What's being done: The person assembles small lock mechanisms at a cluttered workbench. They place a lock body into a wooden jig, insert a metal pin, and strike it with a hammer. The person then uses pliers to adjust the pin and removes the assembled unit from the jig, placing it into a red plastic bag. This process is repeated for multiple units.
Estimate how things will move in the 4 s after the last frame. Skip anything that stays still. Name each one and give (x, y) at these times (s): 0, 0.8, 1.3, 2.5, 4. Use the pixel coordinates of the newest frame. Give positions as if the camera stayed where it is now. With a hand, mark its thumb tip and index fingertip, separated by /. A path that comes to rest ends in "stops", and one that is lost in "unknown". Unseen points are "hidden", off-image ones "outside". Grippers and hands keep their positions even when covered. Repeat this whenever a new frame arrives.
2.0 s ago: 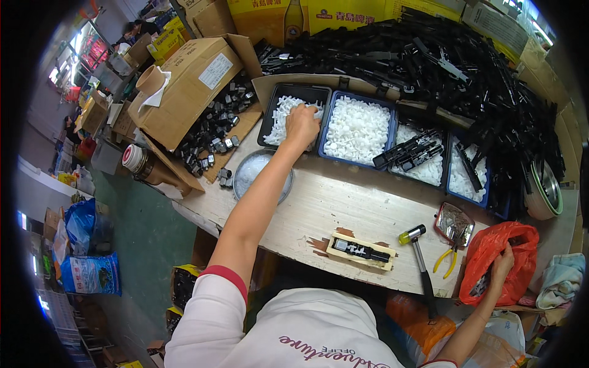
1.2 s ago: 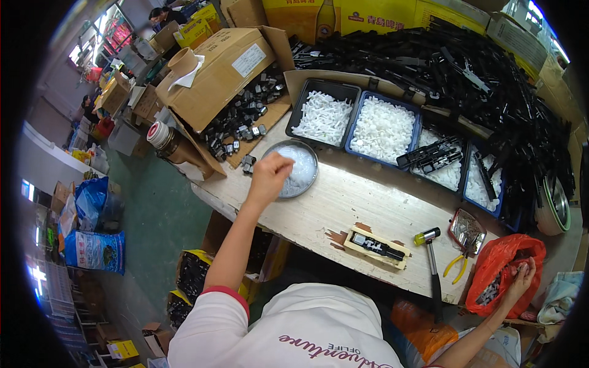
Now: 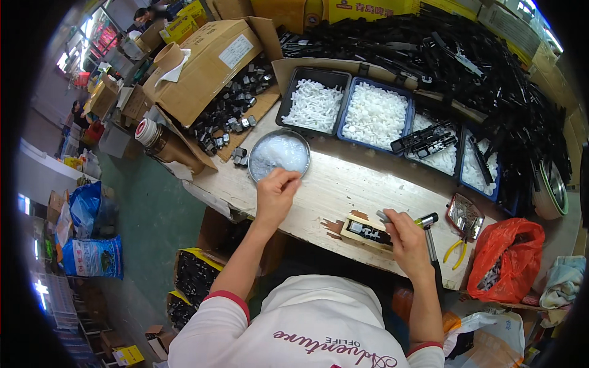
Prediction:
gray lever piece: (384, 217) (367, 217) (364, 223) (386, 238) (382, 241)
white plastic peg: hidden (329, 198) (350, 216) hidden hidden
left hand: (302, 183)/(302, 178) (325, 196)/(327, 192) (350, 211)/(353, 210) (370, 240)/(376, 226) (366, 243)/(369, 240)
right hand: (385, 225)/(386, 213) (371, 224)/(370, 215) (373, 234)/(373, 221) (398, 242)/(400, 244) (415, 127)/(417, 122)

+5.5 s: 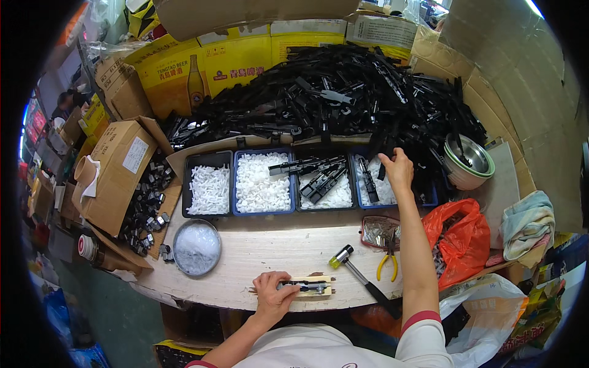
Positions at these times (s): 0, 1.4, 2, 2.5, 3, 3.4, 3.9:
yellow-faced mallet: (363, 278) (363, 278) (362, 271) (348, 295) (338, 290) (305, 283) (343, 274)
black lock cover: (389, 155) (283, 284) (299, 285) stops
left hand: (296, 294)/(298, 288) (281, 293)/(277, 276) (277, 293)/(302, 284) (282, 292)/(304, 285) (279, 288)/(295, 270) (281, 289)/(277, 263) (287, 295)/(283, 270)
right hand: (383, 156)/(392, 155) (294, 289)/(292, 274) (358, 267)/(358, 261) (335, 292)/(337, 285) (327, 287)/(333, 286) (301, 278)/(311, 278) (332, 268)/(334, 264)

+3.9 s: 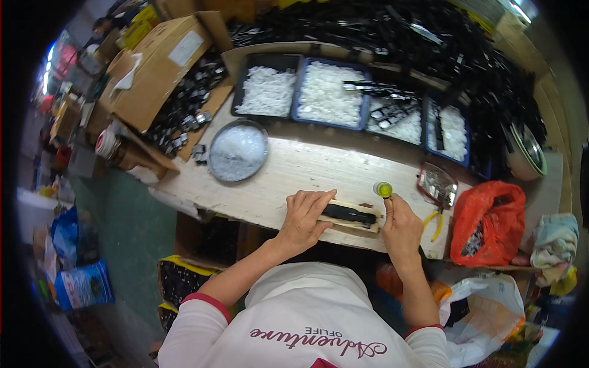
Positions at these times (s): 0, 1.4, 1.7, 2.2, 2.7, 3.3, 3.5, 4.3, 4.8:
yellow-faced mallet: (394, 213) (405, 220) stops
yellow-handled pliers: (437, 215) (348, 234) (336, 245) (439, 206) (438, 208) (437, 211) stops
black lock body: (348, 216) (308, 221) (283, 256) hidden hidden hidden hidden hidden hidden
black lock cover: (348, 213) (310, 218) (284, 255) hidden hidden hidden hidden hidden hidden
black lock body: (398, 117) (398, 117) (398, 117) (398, 117) (398, 117) (389, 134) (342, 208) (336, 213) (344, 214)
small metal latch block: hidden hidden hidden hidden (193, 144) (256, 191) (290, 200) (323, 209) (323, 210)
left hand: (326, 223)/(332, 192) (322, 218)/(323, 212) (296, 227)/(307, 237) (204, 185)/(199, 175) (196, 149)/(194, 139) (248, 188)/(250, 182) (283, 197)/(286, 193) (325, 206)/(320, 202) (325, 198)/(322, 195)
right hand: (383, 205)/(386, 201) (341, 245)/(351, 238) (333, 255)/(342, 245) (428, 207)/(436, 209) (415, 164)/(413, 155) (391, 148)/(384, 143) (351, 216)/(345, 209) (340, 212)/(337, 205) (356, 203)/(356, 198)

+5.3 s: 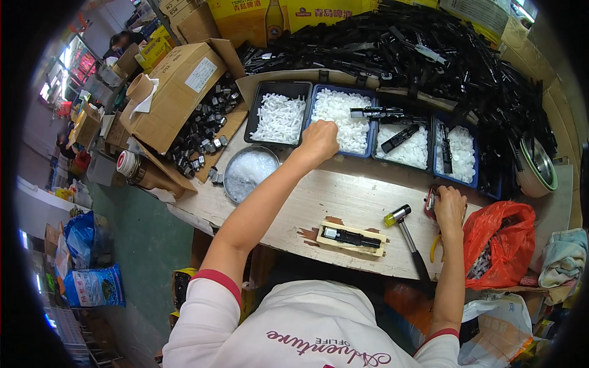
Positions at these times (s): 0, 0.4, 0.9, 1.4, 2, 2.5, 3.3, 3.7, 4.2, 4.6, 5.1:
small white plastic cam: hidden hidden (349, 225) (344, 228) (341, 223) (340, 228) (337, 236) (337, 236) (337, 236) hidden hidden
small white plastic catch: hidden hidden hidden hidden hidden hidden hidden hidden (400, 147) (375, 216) (364, 221)
thin metal pin: hidden hidden (364, 221) (346, 225) hidden hidden hidden hidden hidden hidden hidden
thin metal pin: hidden hidden hidden hidden hidden hidden hidden hidden (430, 192) (379, 210) (365, 217)
left hand: (329, 142)/(327, 139) (332, 136)/(330, 136) (346, 226)/(352, 221) (343, 228)/(347, 214) (339, 229)/(343, 218) (335, 234)/(341, 222) (405, 159)/(403, 154) (399, 154)/(399, 151) (397, 150)/(398, 147) (368, 217)/(371, 213) (357, 226)/(362, 223)
right hand: (439, 198)/(441, 194) (444, 196)/(443, 189) (372, 220)/(370, 218) (349, 225)/(349, 224) (342, 225)/(345, 222) (347, 234)/(346, 232) (436, 196)/(435, 193) (440, 194)/(439, 193) (434, 187)/(434, 184) (385, 206)/(385, 200) (366, 220)/(366, 214)

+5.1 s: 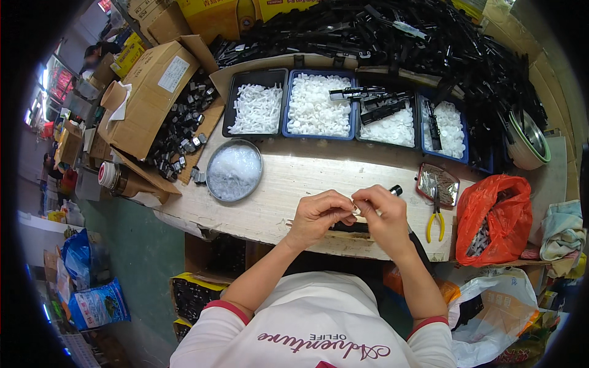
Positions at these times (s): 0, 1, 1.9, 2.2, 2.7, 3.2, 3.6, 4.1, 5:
small white plastic pawl: hidden hidden hidden hidden (439, 128) (371, 208) (359, 220) (360, 223) hidden
thin metal pin: hidden hidden hidden hidden hidden (385, 196) (363, 214) hidden hidden
left hand: (347, 212)/(352, 209) (338, 233)/(339, 220) (436, 141)/(445, 135) (428, 140)/(433, 139) (439, 130)/(438, 129) (368, 207)/(376, 204) (355, 223)/(362, 215) (357, 228)/(358, 217) (334, 224)/(338, 217)
right hand: (356, 205)/(356, 199) (366, 222)/(364, 217) (432, 201)/(439, 194) (428, 184)/(430, 177) (428, 180)/(427, 173) (391, 202)/(392, 200) (367, 211)/(370, 210) (364, 219)/(364, 219) (357, 230)/(359, 226)

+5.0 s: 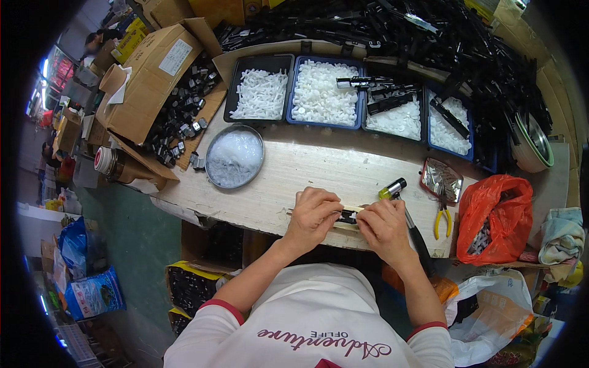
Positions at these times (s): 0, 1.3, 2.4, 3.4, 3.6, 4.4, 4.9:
gray lever piece: hidden hidden hidden (495, 199) (467, 194) (342, 203) (336, 209)
white plastic peg: hidden hidden (264, 90) (247, 170) (257, 173) (309, 192) (325, 206)
left hand: (336, 215)/(341, 208) (339, 213)/(340, 207) (263, 91)/(267, 89) (243, 170)/(242, 168) (250, 170)/(252, 170) (301, 193)/(304, 189) (321, 203)/(325, 199)
right hand: (360, 222)/(362, 218) (489, 213)/(497, 200) (484, 203)/(485, 193) (492, 202)/(495, 197) (465, 199)/(469, 193) (347, 210)/(349, 201) (347, 216)/(347, 211)

